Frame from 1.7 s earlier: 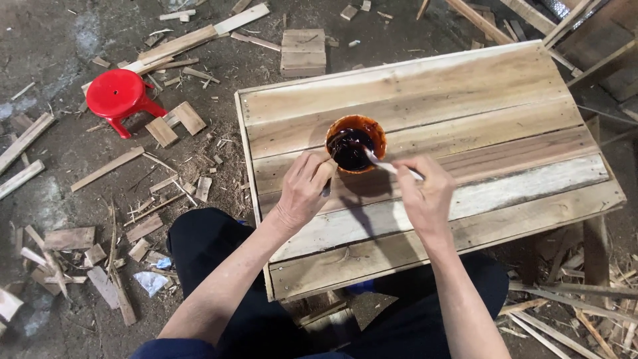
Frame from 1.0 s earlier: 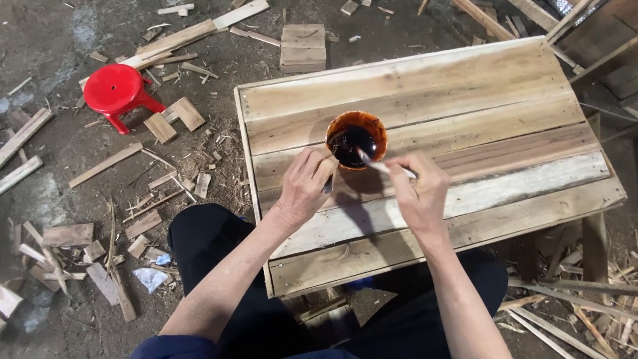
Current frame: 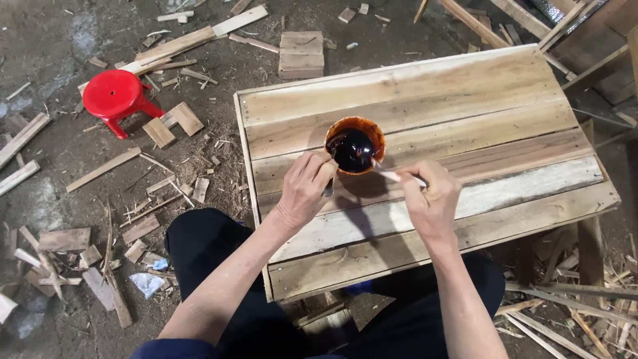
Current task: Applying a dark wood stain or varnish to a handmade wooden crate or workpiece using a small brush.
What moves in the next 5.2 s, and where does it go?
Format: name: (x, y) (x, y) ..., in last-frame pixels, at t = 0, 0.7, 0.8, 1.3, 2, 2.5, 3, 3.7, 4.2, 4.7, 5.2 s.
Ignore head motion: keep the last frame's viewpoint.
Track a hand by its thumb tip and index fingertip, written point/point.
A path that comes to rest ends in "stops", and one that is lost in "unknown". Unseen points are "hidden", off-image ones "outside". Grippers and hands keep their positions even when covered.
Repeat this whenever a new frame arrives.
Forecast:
white-handled toothbrush: (389, 174) (386, 168) (393, 154) (402, 169) (381, 169) (374, 167) (396, 155) (392, 172) (393, 171) (408, 144) (391, 170)
right hand: (401, 170)/(395, 176) (402, 165)/(396, 169) (408, 155)/(403, 157) (413, 160)/(411, 163) (399, 166)/(395, 168) (390, 170)/(385, 170) (411, 161)/(405, 162) (404, 171)/(399, 172) (409, 170)/(402, 171) (424, 148)/(420, 149) (409, 163)/(406, 165)

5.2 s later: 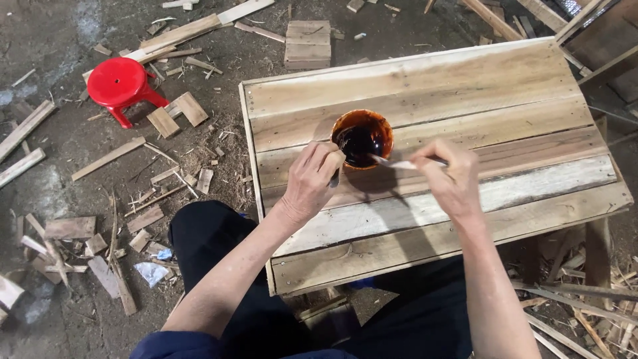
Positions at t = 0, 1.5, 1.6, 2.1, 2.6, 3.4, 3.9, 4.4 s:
white-handled toothbrush: (399, 165) (403, 162) (396, 161) (397, 169) (401, 164) (398, 164) (401, 160) (414, 153)
right hand: (417, 158)/(414, 160) (419, 163)/(412, 162) (417, 163)/(410, 162) (418, 161)/(410, 165) (416, 157)/(407, 163) (413, 158)/(403, 165) (414, 157)/(407, 163) (438, 155)/(425, 157)

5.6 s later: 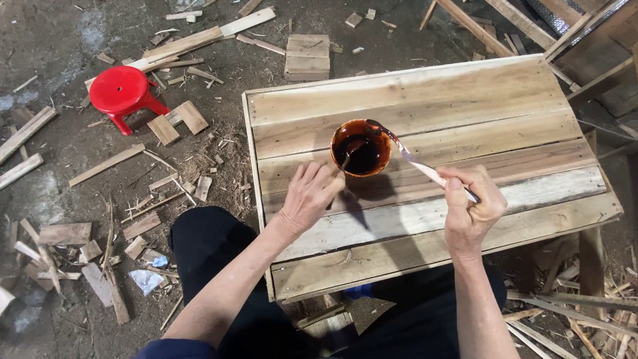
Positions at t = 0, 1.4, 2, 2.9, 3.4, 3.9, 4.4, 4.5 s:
white-handled toothbrush: (419, 166) (421, 151) (425, 144) (414, 162) (425, 161) (424, 164) (414, 172) (416, 174)
metal spoon: (344, 166) (331, 156) (322, 155) (319, 146) (324, 153) (337, 144) stops
left hand: (340, 176)/(341, 177) (336, 176)/(344, 167) (336, 166)/(333, 158) (332, 148)/(330, 151) (335, 159)/(328, 148) (320, 160)/(314, 147) (336, 118)/(341, 120) (340, 123)/(345, 126)
right hand: (453, 175)/(439, 173) (453, 159)/(443, 153) (459, 143)/(446, 139) (448, 159)/(437, 164) (467, 161)/(458, 164) (452, 186)/(445, 182) (444, 188)/(433, 182) (444, 188)/(433, 183)

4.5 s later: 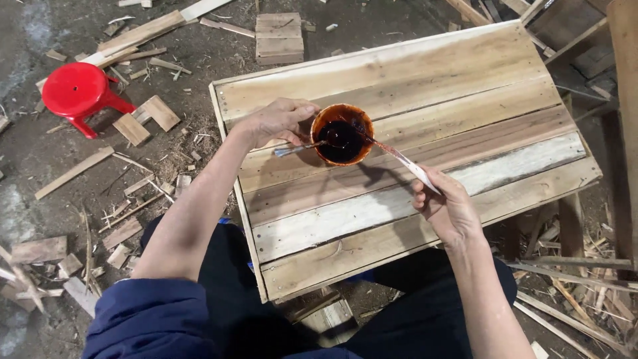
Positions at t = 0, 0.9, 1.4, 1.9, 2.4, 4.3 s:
orange cup of dark stain: (342, 135) (333, 134) (339, 135) (534, 131) outside outside
white-handled toothbrush: (401, 158) (402, 160) (401, 157) (546, 177) outside hidden
left hand: (316, 108)/(322, 110) (318, 119)/(318, 113) (317, 133)/(318, 117) (462, 127)/(457, 104) outside (264, 130)/(264, 113)
right hand: (431, 170)/(419, 165) (439, 166)/(427, 164) (434, 166)/(424, 159) (598, 203)/(574, 191) outside outside

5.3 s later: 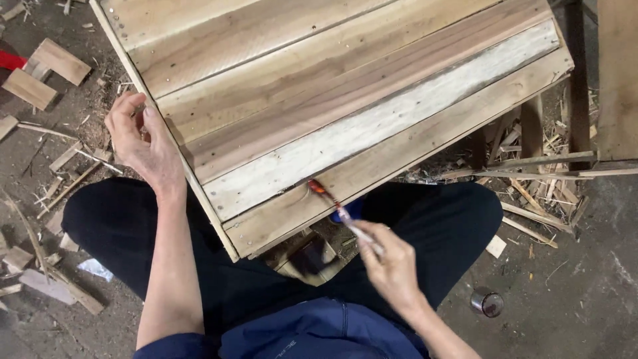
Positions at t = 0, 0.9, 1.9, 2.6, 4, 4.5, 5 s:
white-handled toothbrush: (345, 216) (341, 222) (413, 183) (330, 218) (394, 188) (382, 190) (452, 170)
left hand: (152, 105)/(145, 95) (156, 109)/(133, 92) (155, 101)/(129, 89) (159, 109)/(132, 91) (158, 99)/(137, 86) (147, 87)/(148, 88) (162, 110)/(167, 110)
right hand: (361, 241)/(356, 222) (357, 249)/(352, 230) (416, 213)/(417, 202) (341, 240)/(338, 227) (402, 210)/(400, 201) (393, 215)/(392, 202) (457, 195)/(458, 183)

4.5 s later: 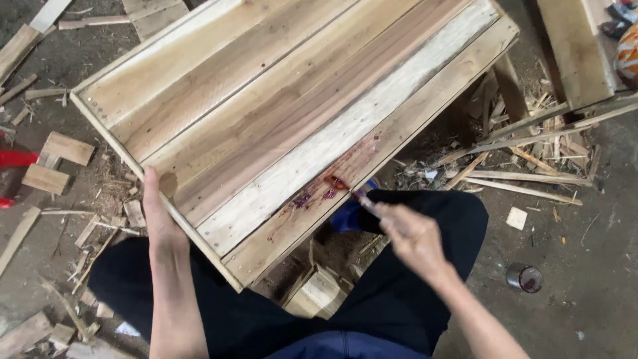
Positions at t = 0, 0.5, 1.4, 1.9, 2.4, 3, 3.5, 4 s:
white-handled toothbrush: (365, 201) (423, 167) (429, 171) (386, 218) (410, 187) (311, 271) (284, 265) (320, 230)
left hand: (146, 168)/(149, 169) (163, 184)/(168, 182) (167, 181)/(174, 182) (163, 177)/(173, 181) (164, 178)/(174, 177) (161, 174)/(171, 175) (158, 176)/(172, 176) (154, 177)/(163, 168)
right hand: (381, 221)/(376, 210) (435, 188)/(432, 178) (434, 193)/(433, 181) (398, 238)/(396, 223) (420, 210)/(422, 196) (332, 285)/(321, 272) (310, 284)/(297, 266) (335, 249)/(331, 240)

